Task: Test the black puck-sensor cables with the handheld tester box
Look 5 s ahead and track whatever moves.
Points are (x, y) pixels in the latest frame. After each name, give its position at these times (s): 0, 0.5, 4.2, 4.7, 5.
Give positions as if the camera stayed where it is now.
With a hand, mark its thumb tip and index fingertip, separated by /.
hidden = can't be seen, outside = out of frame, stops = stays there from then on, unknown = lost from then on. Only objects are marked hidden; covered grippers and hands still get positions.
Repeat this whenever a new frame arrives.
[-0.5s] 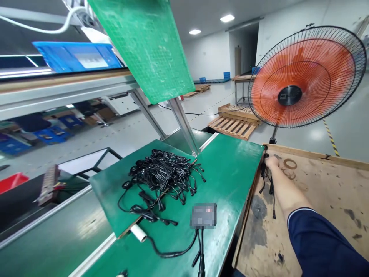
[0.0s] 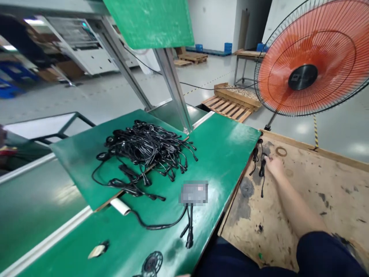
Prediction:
black puck-sensor cable: (261, 164) (216, 169) hidden hidden hidden

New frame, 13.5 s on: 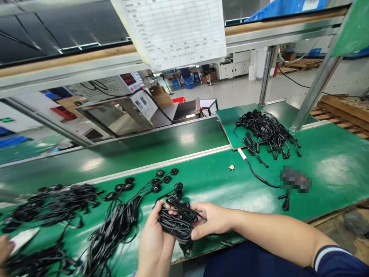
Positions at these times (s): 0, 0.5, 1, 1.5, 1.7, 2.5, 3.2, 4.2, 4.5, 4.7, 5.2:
black puck-sensor cable: hidden hidden (211, 169) (200, 171) (201, 173) (199, 170) stops
black puck-sensor cable: hidden hidden hidden hidden hidden (184, 190) (199, 179) (206, 180) (210, 178) (203, 177) (203, 177)
black puck-sensor cable: hidden hidden hidden hidden (216, 188) (216, 188) (216, 188) (216, 188) (218, 195) (216, 192) (210, 189)
left hand: (109, 204)/(109, 205) (150, 208)/(155, 208) (152, 239)/(159, 236) (131, 205)/(131, 198) (128, 192)/(126, 196) (122, 226)/(121, 212) (128, 198)/(127, 199) (132, 224)/(122, 218) (127, 206)/(121, 208) (122, 209)/(117, 211) (127, 242)/(125, 234)
right hand: (135, 246)/(126, 224) (174, 205)/(180, 206) (184, 187)/(185, 184) (180, 187)/(179, 185) (179, 179)/(180, 181) (177, 205)/(179, 204) (183, 180)/(186, 180) (183, 196)/(182, 193) (176, 188)/(174, 188) (178, 202)/(177, 197) (179, 204)/(174, 204)

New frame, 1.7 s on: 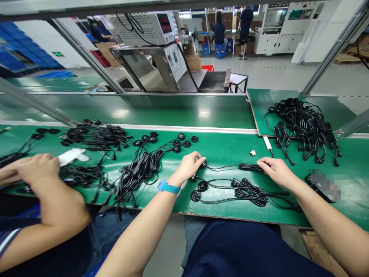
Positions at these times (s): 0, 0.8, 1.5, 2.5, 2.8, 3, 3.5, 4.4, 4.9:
black puck-sensor cable: hidden (234, 179) (248, 174) (249, 176) (254, 175) (249, 172) stops
black puck-sensor cable: (248, 187) (248, 187) (248, 187) (248, 187) (253, 196) (248, 192) (241, 186) (267, 206) (267, 206)
black puck-sensor cable: (250, 196) (250, 196) (250, 196) (250, 196) (250, 196) (250, 196) (245, 200) (249, 204) (251, 197)
left hand: (148, 161)/(145, 164) (139, 187)/(139, 176) (147, 166)/(146, 166) (148, 189)/(140, 181) (145, 172)/(138, 172) (141, 174)/(135, 173) (141, 202)/(140, 194) (140, 187)/(136, 189) (143, 181)/(138, 182)
right hand: (203, 165)/(201, 167) (195, 188)/(195, 188) (206, 168)/(207, 168) (202, 182)/(201, 179) (195, 173)/(193, 172) (195, 185)/(194, 181) (194, 188)/(189, 186) (211, 200)/(211, 204) (213, 189)/(209, 190)

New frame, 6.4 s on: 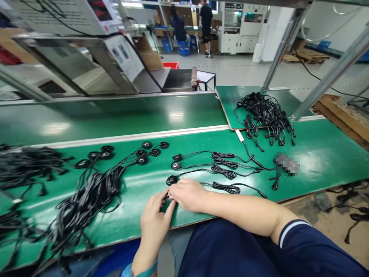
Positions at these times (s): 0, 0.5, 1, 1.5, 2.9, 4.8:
black puck-sensor cable: (225, 188) (226, 197) (223, 198) (219, 200) (220, 195) (211, 172)
left hand: (117, 201)/(112, 193) (116, 201)/(113, 196) (116, 202)/(112, 195) (124, 198)/(112, 186) (210, 182)/(210, 183) (125, 197)/(119, 191)
right hand: (111, 200)/(113, 198) (108, 200)/(111, 198) (108, 201)/(112, 200) (203, 176)/(200, 174) (218, 183)/(210, 179) unknown

